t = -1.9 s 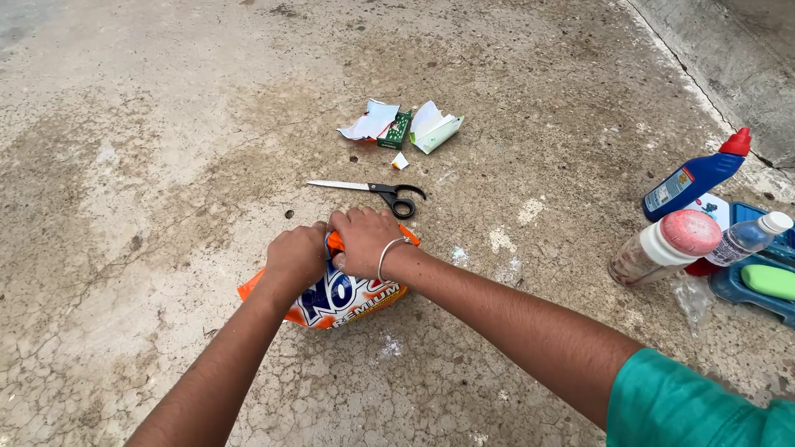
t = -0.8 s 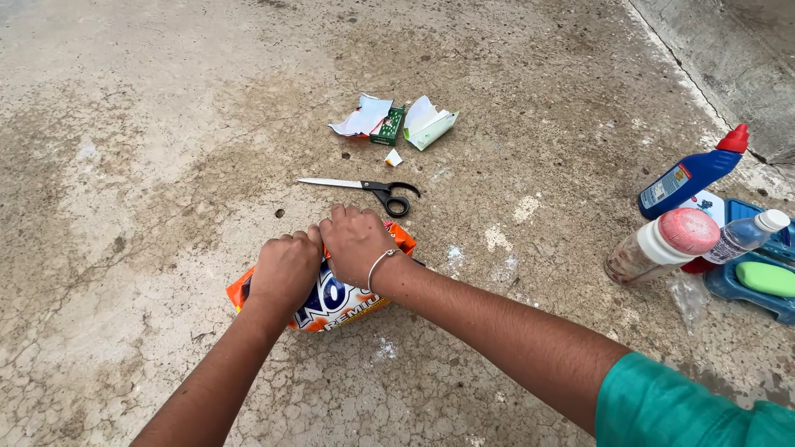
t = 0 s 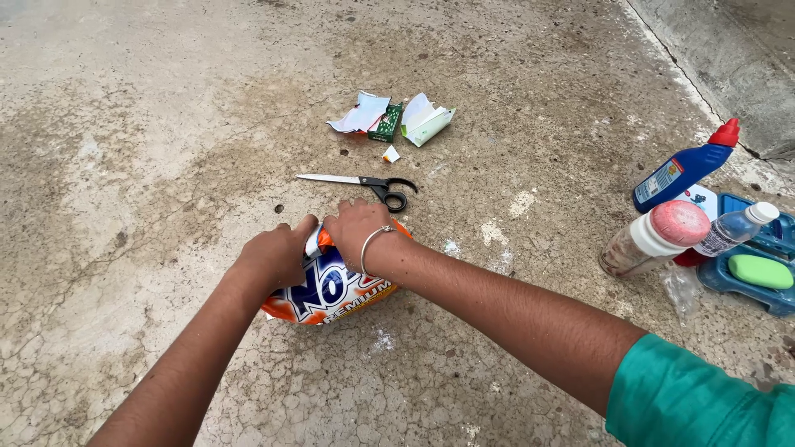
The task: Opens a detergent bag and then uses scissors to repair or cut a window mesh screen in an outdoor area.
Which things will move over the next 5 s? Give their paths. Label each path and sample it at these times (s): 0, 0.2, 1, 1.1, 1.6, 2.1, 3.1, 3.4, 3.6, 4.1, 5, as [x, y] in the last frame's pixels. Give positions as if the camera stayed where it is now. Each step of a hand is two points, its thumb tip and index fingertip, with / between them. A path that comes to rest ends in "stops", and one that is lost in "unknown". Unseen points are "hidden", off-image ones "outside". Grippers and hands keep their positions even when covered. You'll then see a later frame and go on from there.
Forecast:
orange and blue detergent bag: [328, 278] [327, 275] [323, 281] [323, 282] [322, 282] [325, 281] [301, 288] [300, 288] [302, 284] [312, 268] hidden
left hand: [294, 274]/[313, 225] [296, 262]/[297, 242] [291, 261]/[293, 258] [291, 261]/[292, 256] [291, 262]/[288, 257] [291, 260]/[294, 258] [278, 261]/[280, 257] [273, 261]/[274, 259] [275, 258]/[276, 257] [281, 240]/[282, 235] unknown
right hand: [349, 252]/[335, 224] [350, 252]/[339, 223] [347, 237]/[335, 222] [351, 249]/[337, 222] [354, 236]/[357, 234] [353, 231]/[352, 231] [316, 280]/[328, 233] [300, 268]/[331, 234] [307, 264]/[333, 239] [340, 231]/[339, 212] unknown

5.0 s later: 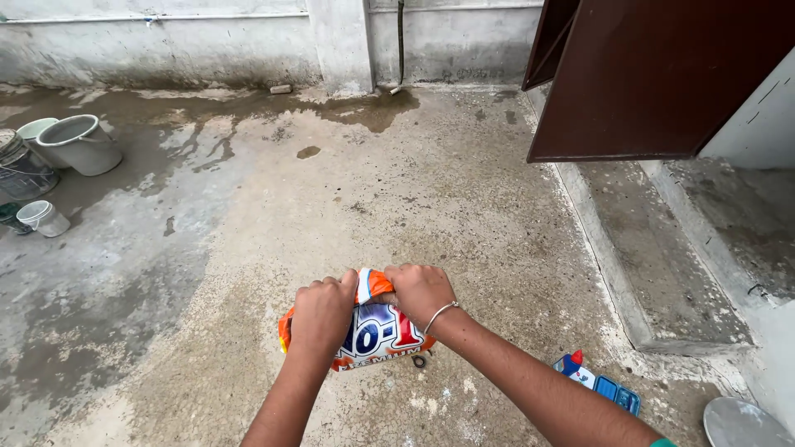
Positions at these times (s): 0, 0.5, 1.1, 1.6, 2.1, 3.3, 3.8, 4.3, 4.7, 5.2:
orange and blue detergent bag: [363, 323] [347, 284] [346, 267] [369, 201] [352, 139] outside outside outside outside outside
left hand: [341, 294]/[342, 288] [303, 237]/[304, 236] [293, 212]/[299, 195] [327, 149]/[332, 136] [306, 103]/[309, 87] outside outside outside outside outside
right hand: [374, 302]/[395, 288] [350, 246]/[401, 223] [359, 217]/[417, 190] [382, 153]/[441, 142] [363, 97]/[407, 85] outside/[29, 80] outside outside outside outside

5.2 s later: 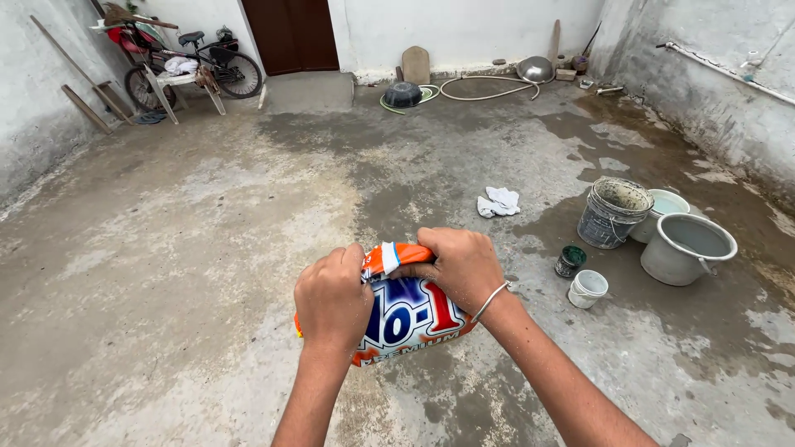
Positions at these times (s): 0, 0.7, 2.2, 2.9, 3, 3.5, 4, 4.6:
orange and blue detergent bag: [390, 308] [370, 201] [288, 89] [295, 53] [301, 50] [330, 25] [338, 7] outside
left hand: [352, 279]/[357, 267] [342, 187]/[346, 179] [272, 83]/[272, 74] [284, 43]/[283, 36] [290, 39]/[289, 33] [320, 14]/[319, 10] outside outside
right hand: [394, 275]/[434, 260] [372, 180]/[399, 171] [289, 74]/[307, 69] [297, 39]/[314, 38] [304, 37]/[319, 36] [332, 13]/[346, 12] outside outside

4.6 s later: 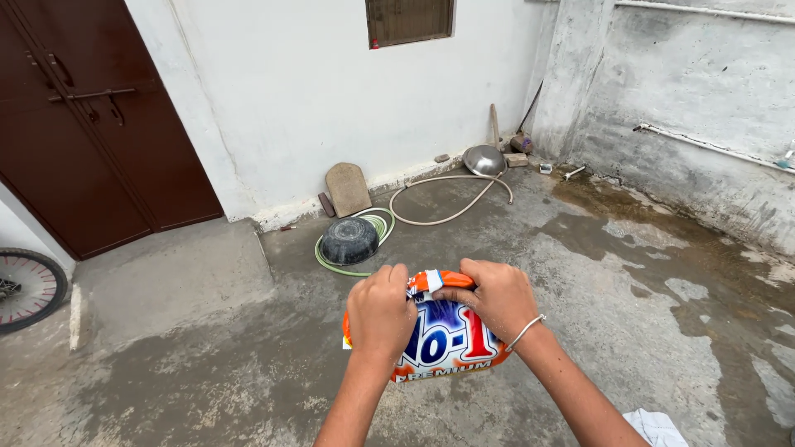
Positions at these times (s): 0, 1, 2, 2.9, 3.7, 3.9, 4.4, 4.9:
orange and blue detergent bag: [430, 329] [327, 229] [273, 163] [257, 129] [214, 122] [207, 122] [191, 118] [189, 121]
left hand: [399, 295]/[399, 289] [305, 211]/[304, 203] [255, 155]/[254, 147] [243, 125]/[242, 119] [201, 120]/[199, 113] [194, 120]/[192, 114] [181, 117]/[180, 111] [179, 122]/[178, 117]
right hand: [436, 296]/[473, 290] [330, 208]/[357, 204] [274, 151]/[294, 146] [258, 118]/[274, 115] [214, 112]/[229, 111] [206, 113]/[221, 111] [192, 109]/[206, 108] [189, 113]/[203, 112]

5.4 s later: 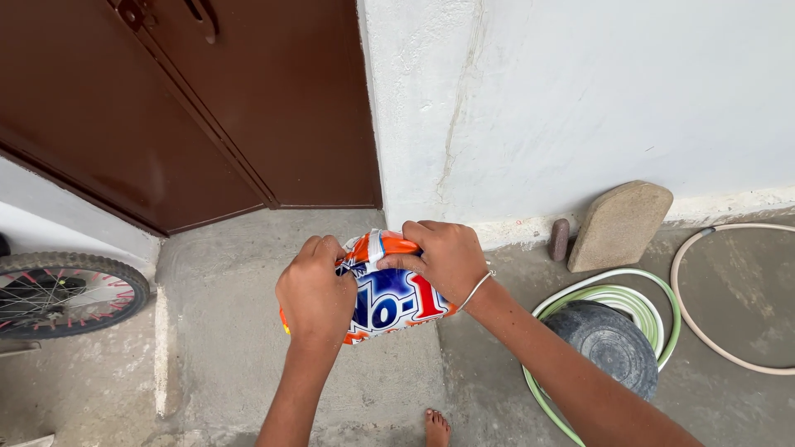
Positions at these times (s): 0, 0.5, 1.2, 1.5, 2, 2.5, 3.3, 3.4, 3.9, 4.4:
orange and blue detergent bag: [376, 288] [412, 267] [436, 260] [434, 254] [428, 249] [422, 250] [437, 241] [434, 242] [435, 240] [437, 235]
left hand: [337, 274]/[339, 261] [387, 262]/[391, 254] [420, 258]/[421, 251] [418, 250]/[419, 245] [411, 247]/[412, 241] [431, 273]/[437, 252] [438, 257]/[441, 239] [437, 257]/[441, 238] [433, 258]/[446, 238] [442, 263]/[443, 237]
right hand: [379, 266]/[416, 255] [418, 254]/[439, 247] [441, 251]/[452, 245] [440, 242]/[447, 236] [436, 237]/[440, 230] [440, 243]/[443, 236] [458, 228]/[458, 215] [453, 239]/[452, 236] [453, 256]/[449, 247] [455, 249]/[452, 237]

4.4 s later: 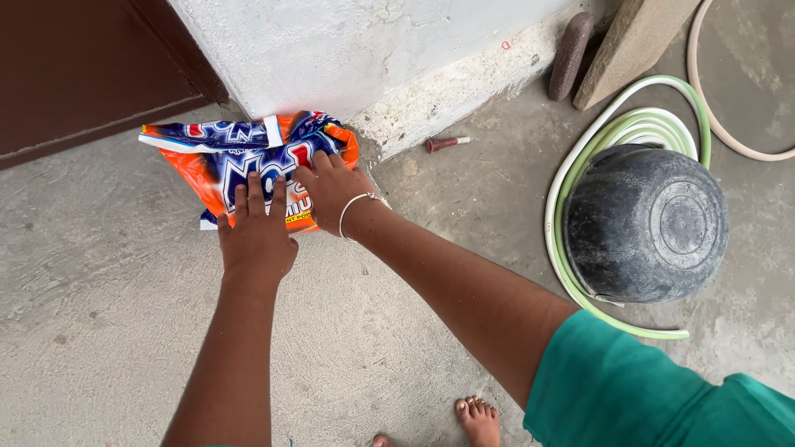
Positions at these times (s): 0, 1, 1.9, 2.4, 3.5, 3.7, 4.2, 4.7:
orange and blue detergent bag: [263, 174] [144, 231] [144, 231] [144, 231] hidden hidden hidden hidden
left hand: [292, 243]/[279, 177] [126, 296]/[120, 161] unknown
right hand: [315, 204]/[301, 175] [242, 270]/[164, 154] unknown

